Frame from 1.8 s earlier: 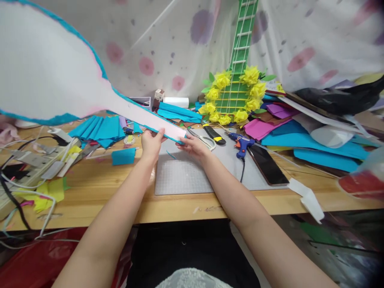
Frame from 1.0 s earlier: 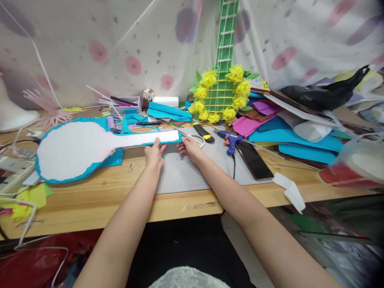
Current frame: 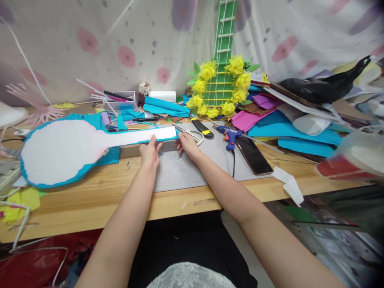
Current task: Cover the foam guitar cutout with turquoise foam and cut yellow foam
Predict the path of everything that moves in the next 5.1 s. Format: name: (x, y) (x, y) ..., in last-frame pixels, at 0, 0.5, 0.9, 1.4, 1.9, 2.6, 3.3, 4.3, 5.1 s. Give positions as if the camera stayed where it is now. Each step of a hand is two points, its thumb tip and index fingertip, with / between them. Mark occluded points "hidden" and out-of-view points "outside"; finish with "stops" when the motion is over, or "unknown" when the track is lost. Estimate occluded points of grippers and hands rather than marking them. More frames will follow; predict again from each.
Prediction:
white guitar cutout with turquoise edging: (73, 150) (75, 149) (75, 150) (71, 127) (65, 121) (42, 98) (42, 84) (42, 103) (53, 69)
blue hot glue gun: (230, 135) (230, 135) (230, 135) (230, 135) (230, 135) (230, 135) (230, 135) (235, 125) (187, 123)
left hand: (155, 135)/(153, 134) (156, 136)/(155, 135) (156, 136)/(154, 135) (157, 134)/(155, 133) (158, 133)/(153, 133) (162, 135)/(156, 135) (155, 136)/(151, 135) (151, 133)/(144, 132) (155, 136)/(148, 135)
right hand: (176, 132)/(177, 140) (177, 133)/(179, 141) (181, 132)/(180, 140) (187, 135)/(184, 134) (181, 137)/(178, 135) (179, 149)/(171, 140) (188, 137)/(184, 137) (229, 133)/(244, 123) (173, 132)/(179, 133)

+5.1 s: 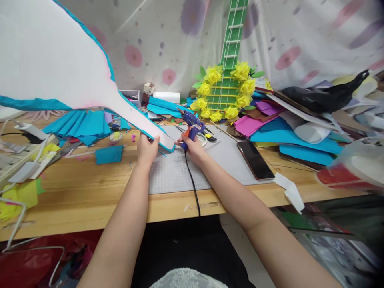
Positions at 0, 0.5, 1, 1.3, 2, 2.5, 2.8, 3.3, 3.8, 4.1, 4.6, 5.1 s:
white guitar cutout with turquoise edging: (63, 64) (67, 65) (55, 97) (52, 91) (52, 98) (54, 94) (56, 94) (53, 95) (52, 94) (54, 93) stops
blue hot glue gun: (193, 125) (192, 128) (191, 129) (192, 132) (183, 140) stops
left hand: (159, 137)/(152, 135) (160, 137)/(153, 134) (149, 136)/(143, 132) (146, 135)/(142, 133) stops
right hand: (178, 134)/(183, 135) (178, 136)/(183, 135) (178, 139)/(182, 136) (185, 145)/(187, 139) (178, 148)/(179, 143) (177, 149)/(179, 143) (177, 148)/(179, 142) (177, 149)/(179, 143) (178, 145)/(181, 138) stops

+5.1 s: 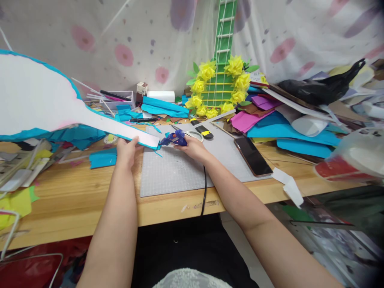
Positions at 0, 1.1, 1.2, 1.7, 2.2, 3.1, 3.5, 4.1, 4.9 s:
white guitar cutout with turquoise edging: (41, 98) (39, 97) (39, 98) (43, 103) (38, 106) (40, 106) (51, 108) (86, 127) (86, 127)
blue hot glue gun: (176, 139) (176, 139) (178, 139) (225, 119) (220, 125) (226, 125) (222, 122) (189, 130) (184, 133)
left hand: (140, 137)/(134, 134) (140, 136)/(135, 134) (140, 136)/(134, 134) (139, 136)/(135, 134) (140, 136)/(136, 134) (142, 136)/(137, 134) (148, 137)/(144, 136) (168, 138)/(165, 143) (175, 139)/(170, 144)
right hand: (173, 146)/(176, 139) (173, 147)/(175, 140) (176, 147)/(176, 140) (218, 122)/(221, 123) (216, 131)/(226, 129) (217, 125)/(219, 125) (212, 125)/(216, 127) (179, 141)/(183, 137) (176, 142)/(180, 141)

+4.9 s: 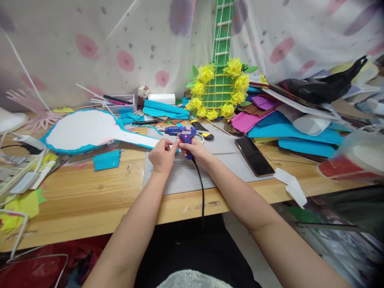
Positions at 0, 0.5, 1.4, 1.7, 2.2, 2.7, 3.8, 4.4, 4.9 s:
white guitar cutout with turquoise edging: (91, 131) (91, 131) (91, 131) (91, 131) (91, 131) (93, 131) (90, 131) (93, 131) (84, 129)
blue hot glue gun: (184, 135) (180, 137) (191, 131) (194, 129) (216, 125) stops
left hand: (176, 141)/(171, 146) (175, 137)/(168, 147) (160, 137)/(160, 145) (156, 137)/(157, 142) (146, 136)/(146, 141) (167, 157)/(166, 139) (166, 152)/(170, 139) (167, 152)/(173, 141) (166, 147)/(171, 136)

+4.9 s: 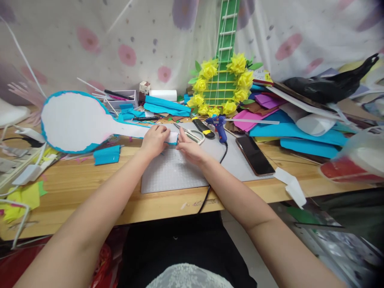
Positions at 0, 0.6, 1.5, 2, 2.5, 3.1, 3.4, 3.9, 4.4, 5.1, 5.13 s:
white guitar cutout with turquoise edging: (83, 123) (81, 122) (80, 122) (79, 121) (55, 122) (66, 150) (70, 151) (55, 163) (64, 177) (55, 176) (55, 177)
left hand: (165, 143)/(171, 133) (163, 141)/(170, 132) (166, 137)/(169, 125) (166, 135)/(169, 122) (172, 140)/(174, 129) (176, 146)/(175, 137) (175, 146)/(175, 138) (175, 144)/(172, 137) (177, 144)/(174, 138) (171, 144)/(168, 138) (171, 144)/(168, 137)
right hand: (176, 149)/(179, 125) (180, 147)/(180, 124) (181, 145)/(181, 123) (180, 143)/(183, 119) (180, 141)/(180, 141) (181, 143)/(184, 146) (179, 143)/(183, 147) (180, 136)/(181, 139) (179, 138)/(180, 141) (174, 142)/(172, 131) (174, 142)/(171, 131)

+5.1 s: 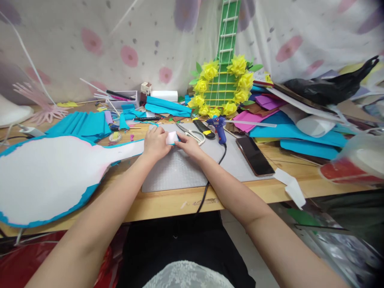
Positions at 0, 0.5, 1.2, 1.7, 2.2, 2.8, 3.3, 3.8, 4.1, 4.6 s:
white guitar cutout with turquoise edging: (59, 174) (53, 177) (50, 176) (54, 187) (61, 187) stops
blue hot glue gun: (218, 125) (218, 125) (218, 125) (218, 125) (223, 120) (198, 132) (194, 135) (193, 135) (191, 135) (194, 130)
left hand: (171, 144)/(169, 137) (170, 146)/(167, 138) (166, 143)/(163, 135) (165, 145)/(159, 140) (167, 136)/(164, 133) (173, 137)/(172, 135) (174, 136)/(172, 135) (173, 134)/(171, 135) (170, 129)/(170, 135) (167, 127)/(168, 131)
right hand: (174, 142)/(172, 131) (176, 146)/(168, 135) (174, 148)/(174, 128) (204, 132)/(203, 135) (215, 123)/(219, 125) (193, 138)/(197, 142) (189, 141)/(191, 137) (188, 141)/(191, 140) (186, 141)/(188, 139) (187, 135)/(190, 133)

